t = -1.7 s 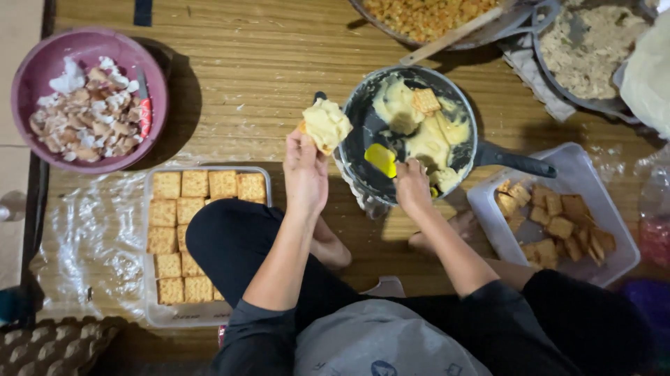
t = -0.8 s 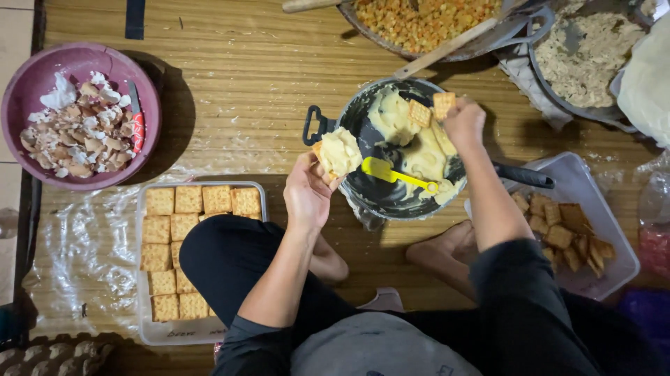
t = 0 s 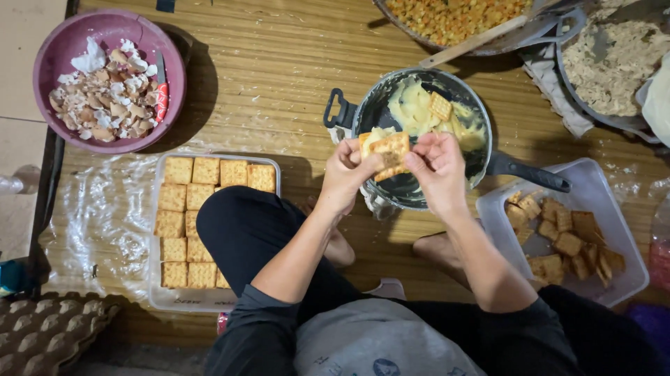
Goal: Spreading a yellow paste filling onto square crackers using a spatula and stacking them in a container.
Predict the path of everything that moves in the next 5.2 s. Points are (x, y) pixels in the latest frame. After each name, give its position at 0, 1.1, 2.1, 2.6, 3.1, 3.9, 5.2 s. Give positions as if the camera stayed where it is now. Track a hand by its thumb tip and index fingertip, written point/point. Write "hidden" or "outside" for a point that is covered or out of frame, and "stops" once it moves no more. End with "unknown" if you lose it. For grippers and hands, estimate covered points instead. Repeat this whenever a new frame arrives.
square cracker topped with yellow paste: (374, 146) (383, 155) (370, 148) (372, 152) (379, 155) (380, 165) (391, 164)
plain square cracker: (388, 155) (388, 166) (371, 158) (376, 160) (383, 159) hidden (395, 158)
yellow spatula: (401, 157) (401, 157) (401, 157) (448, 176) (440, 141) (409, 162) (429, 156)
left hand: (378, 153)/(369, 143) (387, 172)/(378, 149) (380, 161)/(370, 150) (383, 162)/(372, 151) (393, 171)/(379, 148) (387, 170)/(386, 153) (392, 171)/(390, 152)
right hand: (407, 152)/(425, 138) (384, 177)/(396, 153) (421, 162)/(427, 153) (414, 168)/(416, 166) (448, 165)/(445, 171) (419, 175)/(430, 179) (431, 170)/(443, 177)

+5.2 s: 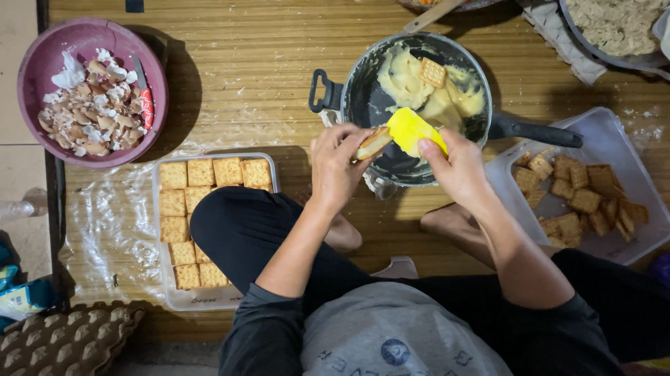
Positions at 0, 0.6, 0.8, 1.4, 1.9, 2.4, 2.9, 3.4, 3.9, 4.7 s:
plain square cracker: (373, 140) (370, 141) (369, 141) (367, 142) (372, 146) (380, 148) (384, 152) (364, 142) (378, 148) hidden
yellow spatula: (412, 132) (398, 134) (396, 139) (437, 128) (474, 158) (425, 141) (424, 135) (489, 144) (485, 130) (412, 145)
left hand: (376, 152)/(370, 132) (379, 153)/(366, 136) (379, 151)/(369, 135) (374, 147)/(360, 135) (383, 155)/(371, 138) (388, 153)/(379, 136) (388, 157)/(383, 144) (380, 149)/(363, 135) (393, 159)/(378, 132) (393, 159)/(383, 143)
right hand: (418, 146)/(432, 151) (410, 147)/(426, 152) (408, 152)/(422, 154) (440, 137)/(452, 145) (481, 172)/(487, 179) (428, 158)/(444, 152) (432, 148)/(446, 149) (492, 151)/(492, 165) (485, 145)/(494, 151) (420, 158)/(432, 163)

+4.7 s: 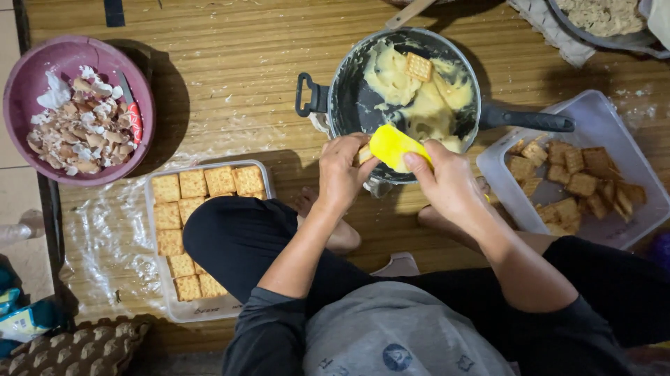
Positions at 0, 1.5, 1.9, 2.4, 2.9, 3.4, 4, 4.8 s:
square cracker topped with yellow paste: (365, 154) (364, 142) (368, 148) (358, 144) (372, 144) (368, 152) (379, 145) (377, 152)
plain square cracker: hidden (366, 146) (371, 151) (354, 148) (373, 149) (376, 149) (379, 150) (375, 159)
yellow spatula: (395, 147) (403, 138) (404, 134) (471, 145) (413, 137) (397, 144) (443, 129) (420, 141)
left hand: (382, 159)/(370, 144) (379, 149)/(366, 136) (382, 154)/(373, 143) (367, 149)/(348, 137) (384, 156)/(370, 141) (385, 156)/(374, 140) (388, 155)/(374, 140) (391, 169)/(378, 143)
right hand: (409, 157)/(421, 160) (410, 148)/(424, 146) (409, 146)/(423, 146) (480, 150)/(480, 156) (420, 150)/(433, 150) (410, 152)/(424, 157) (447, 141)/(461, 147) (438, 148)/(455, 145)

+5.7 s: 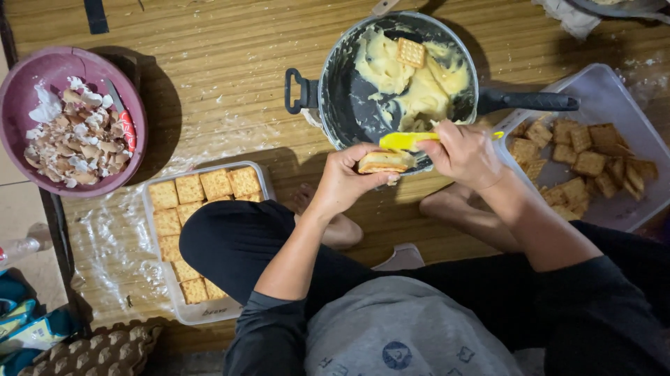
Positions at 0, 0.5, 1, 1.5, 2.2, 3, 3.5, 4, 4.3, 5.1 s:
square cracker topped with yellow paste: (385, 160) (366, 135) (357, 144) (365, 138) (366, 137) (366, 140) (360, 138) (365, 139) (357, 150) (360, 137)
plain square cracker: (384, 166) (368, 139) (368, 140) (367, 141) (368, 141) (368, 144) (360, 143) (367, 143) (366, 143) (361, 144)
yellow spatula: (403, 141) (406, 122) (384, 135) (400, 124) (402, 124) (399, 127) (465, 122) (433, 123) (386, 144) (467, 112)
left hand: (400, 179)/(392, 151) (375, 144)/(364, 129) (366, 143)/(359, 132) (374, 142)/(365, 131) (379, 145)/(365, 127) (382, 145)/(368, 131) (353, 137)/(348, 125) (380, 147)/(364, 136) (374, 144)/(363, 135) (370, 149)/(351, 129)
right hand: (423, 146)/(441, 141) (417, 133)/(434, 131) (396, 145)/(415, 147) (413, 132)/(431, 136) (413, 131)/(427, 139) (410, 135)/(425, 140) (473, 132)/(477, 139) (446, 133)/(465, 130) (404, 153)/(422, 151) (477, 120)/(482, 132)

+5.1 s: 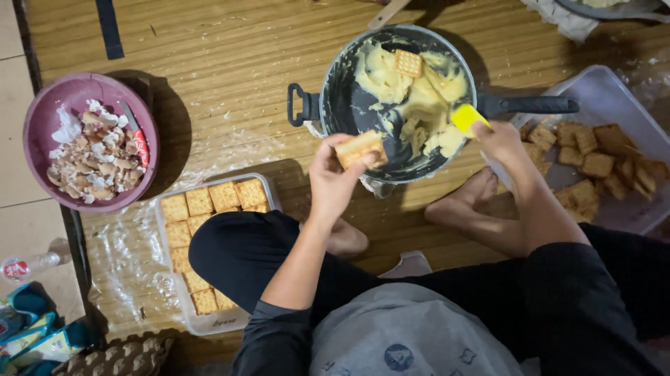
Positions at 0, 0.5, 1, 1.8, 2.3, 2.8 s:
square cracker topped with yellow paste: (360, 147) (363, 157) (360, 163) (367, 169) (302, 159) (160, 300)
plain square cracker: (361, 154) (361, 164) (362, 168) (370, 174) (297, 161) (158, 298)
yellow spatula: (468, 120) (481, 122) (395, 153) (452, 126) (499, 145) (420, 176)
left hand: (369, 158)/(351, 140) (360, 169)/(353, 147) (374, 168)/(364, 150) (375, 176)/(362, 157) (285, 166)/(301, 151) (163, 306)/(165, 306)
right hand: (478, 127)/(484, 139) (493, 127)/(510, 140) (408, 163)/(425, 164) (460, 132)/(475, 136) (507, 148)/(524, 150) (426, 195)/(431, 184)

